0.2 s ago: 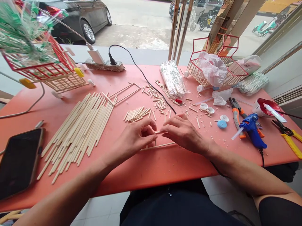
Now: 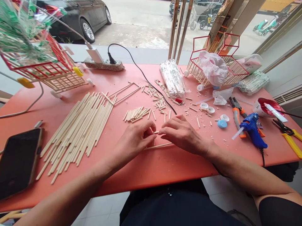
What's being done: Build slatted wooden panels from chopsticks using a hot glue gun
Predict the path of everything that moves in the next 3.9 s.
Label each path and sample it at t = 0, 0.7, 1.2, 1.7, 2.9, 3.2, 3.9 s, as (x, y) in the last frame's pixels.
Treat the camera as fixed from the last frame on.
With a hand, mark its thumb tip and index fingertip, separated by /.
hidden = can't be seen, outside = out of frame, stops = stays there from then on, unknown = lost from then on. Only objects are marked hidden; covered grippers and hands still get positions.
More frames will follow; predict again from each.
short wooden stick: (153, 132) (154, 140) (154, 140) (154, 140) (147, 142) stops
left hand: (157, 135)/(153, 136) (146, 138)/(145, 146) (140, 148)/(151, 143) (140, 151)/(151, 146) (134, 153)/(150, 150) (134, 153)/(149, 150) (132, 152)/(149, 149)
right hand: (161, 135)/(162, 135) (162, 137)/(156, 138) (155, 138)/(153, 139) (162, 126)/(161, 129) (154, 139)/(150, 144) (154, 137)/(150, 143) (158, 145)/(152, 143)

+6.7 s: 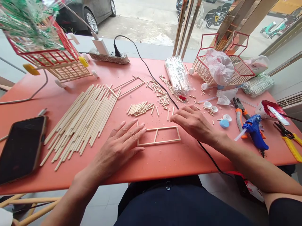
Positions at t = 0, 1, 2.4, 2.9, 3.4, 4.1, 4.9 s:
short wooden stick: hidden hidden hidden hidden hidden (127, 110) (165, 123)
left hand: (140, 145)/(147, 128) (149, 158)/(145, 129) (125, 107)/(131, 103) (130, 114)/(133, 104) (130, 112)/(132, 109) (124, 111)/(123, 114) (166, 126)/(158, 125)
right hand: (175, 118)/(171, 121) (170, 160)/(169, 130) (181, 120)/(177, 121) (180, 122)/(176, 121) (179, 122)/(176, 123) (179, 122)/(176, 122) (172, 128)/(166, 125)

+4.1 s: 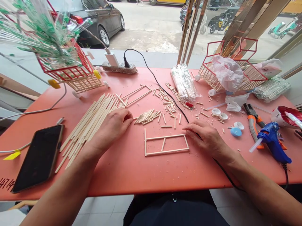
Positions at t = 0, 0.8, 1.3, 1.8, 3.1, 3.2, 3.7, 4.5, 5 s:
short wooden stick: (135, 119) (172, 132) (189, 128) (189, 128) (190, 128) (190, 127) (188, 128) stops
left hand: (132, 119)/(131, 122) (174, 136)/(165, 135) (165, 119)/(164, 119) (135, 106)/(139, 106) (138, 112)/(142, 110) (138, 112)/(143, 110) (142, 114)/(146, 111) (149, 109)/(150, 110) (151, 109)/(150, 111)
right hand: (187, 131)/(183, 131) (180, 138)/(174, 134) (187, 125)/(187, 129) (189, 124)/(188, 129) (189, 126)/(191, 129) (188, 126)/(190, 129) (188, 127)/(190, 130) (186, 128)/(188, 130) (186, 128)/(187, 131)

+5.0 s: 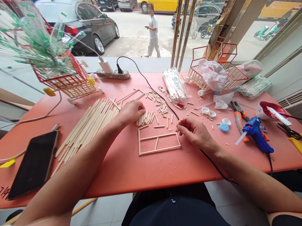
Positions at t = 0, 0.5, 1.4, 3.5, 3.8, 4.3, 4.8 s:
left hand: (144, 111)/(143, 113) (142, 105)/(142, 107) (146, 107)/(139, 112) unknown
right hand: (177, 126)/(178, 129) (178, 124)/(180, 127) (176, 124)/(181, 126) (176, 126)/(179, 128) (175, 127)/(179, 130) (174, 131)/(177, 134) (174, 133)/(176, 136)

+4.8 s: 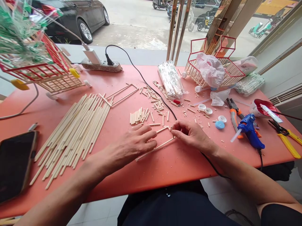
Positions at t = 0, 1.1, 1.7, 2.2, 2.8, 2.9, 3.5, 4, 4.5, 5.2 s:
short wooden stick: (170, 129) (170, 128) (174, 124) (190, 114) hidden hidden hidden hidden hidden hidden
left hand: (149, 141)/(151, 147) (151, 133)/(152, 133) (171, 127)/(171, 128) (147, 95)/(147, 91) (151, 134)/(149, 137) (152, 134)/(149, 138) (146, 138)/(149, 144) (144, 139)/(150, 145) (156, 141)/(164, 138) (161, 143)/(167, 139)
right hand: (170, 131)/(172, 134) (171, 130)/(171, 131) (174, 125)/(176, 127) (191, 111)/(194, 113) (173, 129)/(176, 128) (171, 131)/(174, 131) (168, 135)/(168, 136) (168, 134)/(169, 136) (173, 138)/(174, 141) (175, 139)/(172, 143)

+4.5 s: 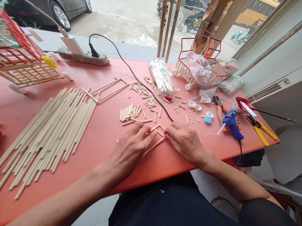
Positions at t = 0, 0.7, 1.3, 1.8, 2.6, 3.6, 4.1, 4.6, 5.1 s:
left hand: (149, 137)/(157, 133) (154, 139)/(160, 134) (153, 139)/(162, 135) (152, 140)/(160, 135) (153, 140)/(161, 135) (152, 139)/(161, 135) (153, 138)/(161, 134) (154, 135)/(161, 131) (158, 129)/(159, 134)
right hand: (166, 133)/(167, 137) (168, 135)/(165, 138) (169, 135)/(163, 134) (171, 136)/(163, 137) (169, 138)/(163, 139) (170, 136)/(164, 135) (170, 136)/(164, 135) (171, 135)/(165, 134) (173, 132)/(169, 132)

